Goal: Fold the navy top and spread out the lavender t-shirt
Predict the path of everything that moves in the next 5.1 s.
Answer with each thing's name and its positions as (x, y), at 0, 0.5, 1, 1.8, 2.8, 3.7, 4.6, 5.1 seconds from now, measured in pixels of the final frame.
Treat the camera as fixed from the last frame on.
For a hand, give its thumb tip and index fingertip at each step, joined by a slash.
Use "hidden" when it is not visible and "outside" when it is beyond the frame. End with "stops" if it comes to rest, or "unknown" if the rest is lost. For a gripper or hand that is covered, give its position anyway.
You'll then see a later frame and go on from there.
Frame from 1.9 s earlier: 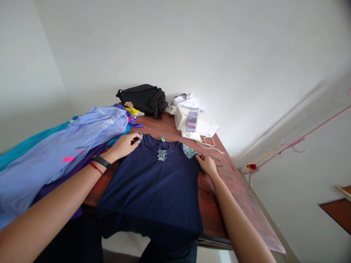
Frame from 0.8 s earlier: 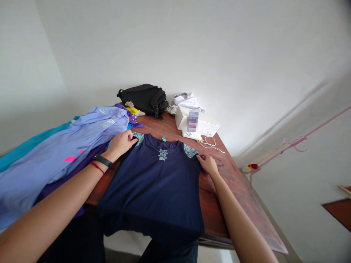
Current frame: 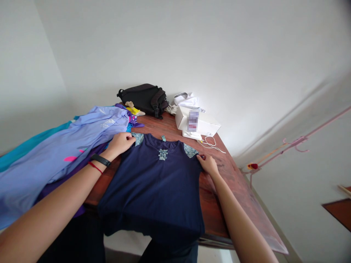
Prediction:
left hand: (134, 139)/(130, 144) (134, 137)/(129, 140) (132, 134)/(133, 134) (133, 131)/(133, 129) (138, 139)/(134, 138) (132, 133)/(127, 137) (137, 137)/(130, 142) (145, 152)/(145, 149)

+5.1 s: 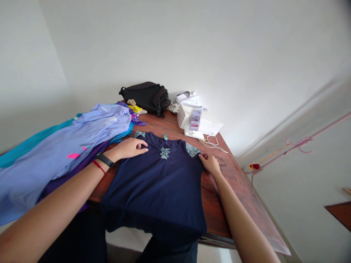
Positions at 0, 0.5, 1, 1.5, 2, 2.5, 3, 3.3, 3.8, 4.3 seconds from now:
left hand: (147, 150)/(147, 147) (145, 141)/(147, 141) (144, 145)/(145, 130) (147, 151)/(146, 139) stops

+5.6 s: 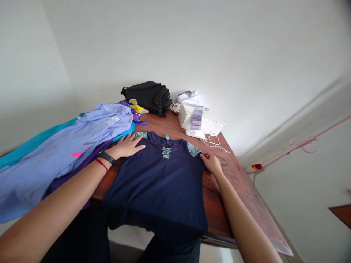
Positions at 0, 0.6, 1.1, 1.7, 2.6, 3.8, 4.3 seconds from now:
left hand: (145, 146)/(142, 136) (151, 148)/(152, 139) (151, 152)/(151, 141) (141, 126)/(143, 134) (137, 125)/(140, 136) (146, 133)/(146, 136) (148, 145)/(146, 137)

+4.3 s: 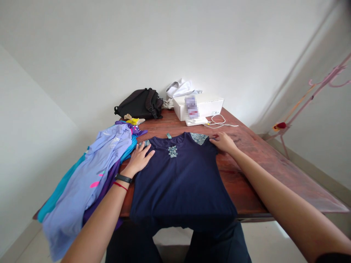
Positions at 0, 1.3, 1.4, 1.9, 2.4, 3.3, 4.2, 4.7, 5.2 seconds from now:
left hand: (153, 152)/(150, 145) (148, 144)/(151, 141) (148, 143)/(150, 141) (188, 133)/(189, 132) (209, 137)/(209, 137) (206, 140)/(205, 136) (202, 140)/(201, 137) (203, 140)/(202, 137) (201, 143)/(198, 132)
right hand: (210, 139)/(213, 136) (209, 136)/(208, 133) (209, 136)/(207, 133) (209, 133)/(207, 132) (208, 134)/(206, 132) (207, 138)/(206, 133) (205, 152)/(211, 149) (203, 155)/(207, 150) (201, 158)/(205, 157)

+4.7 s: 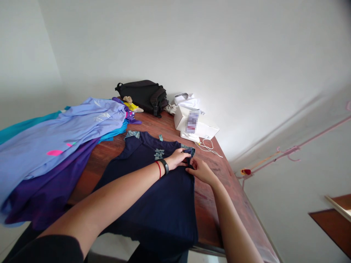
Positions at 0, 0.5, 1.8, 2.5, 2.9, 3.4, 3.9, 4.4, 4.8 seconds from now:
left hand: (192, 156)/(192, 153) (189, 158)/(191, 147) (182, 154)/(186, 149) (183, 151)/(189, 148) (182, 149)/(187, 146) (184, 154)/(187, 154) (185, 156)/(187, 154) stops
right hand: (187, 170)/(191, 167) (183, 173)/(187, 172) (180, 166)/(182, 155) (189, 157)/(186, 152) (189, 159)/(185, 154) (179, 167)/(181, 153) (179, 169)/(181, 154) (177, 174)/(181, 154) (176, 174)/(180, 154)

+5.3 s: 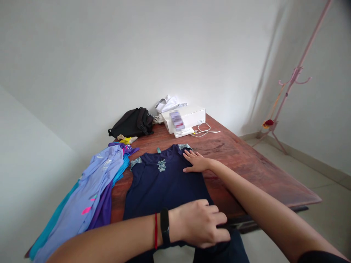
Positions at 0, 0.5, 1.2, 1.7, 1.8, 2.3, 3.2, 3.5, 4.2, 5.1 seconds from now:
navy top with patterned sleeves: (167, 194) (167, 194) (168, 201) (168, 202) (168, 202) (166, 201) (162, 198) (159, 198) stops
left hand: (220, 235)/(220, 230) (210, 229)/(211, 228) (182, 188)/(187, 190) (178, 184)/(182, 185) (178, 185)/(181, 186) (179, 176)/(177, 186) (183, 206)/(177, 211) unknown
right hand: (182, 172)/(181, 155) (186, 151)/(182, 149) (186, 173)/(185, 175) (189, 186)/(183, 181) (191, 190)/(184, 186) (192, 192)/(183, 196) (186, 183)/(175, 182) (180, 175)/(179, 177) (175, 181)/(174, 179) (172, 188)/(168, 175)

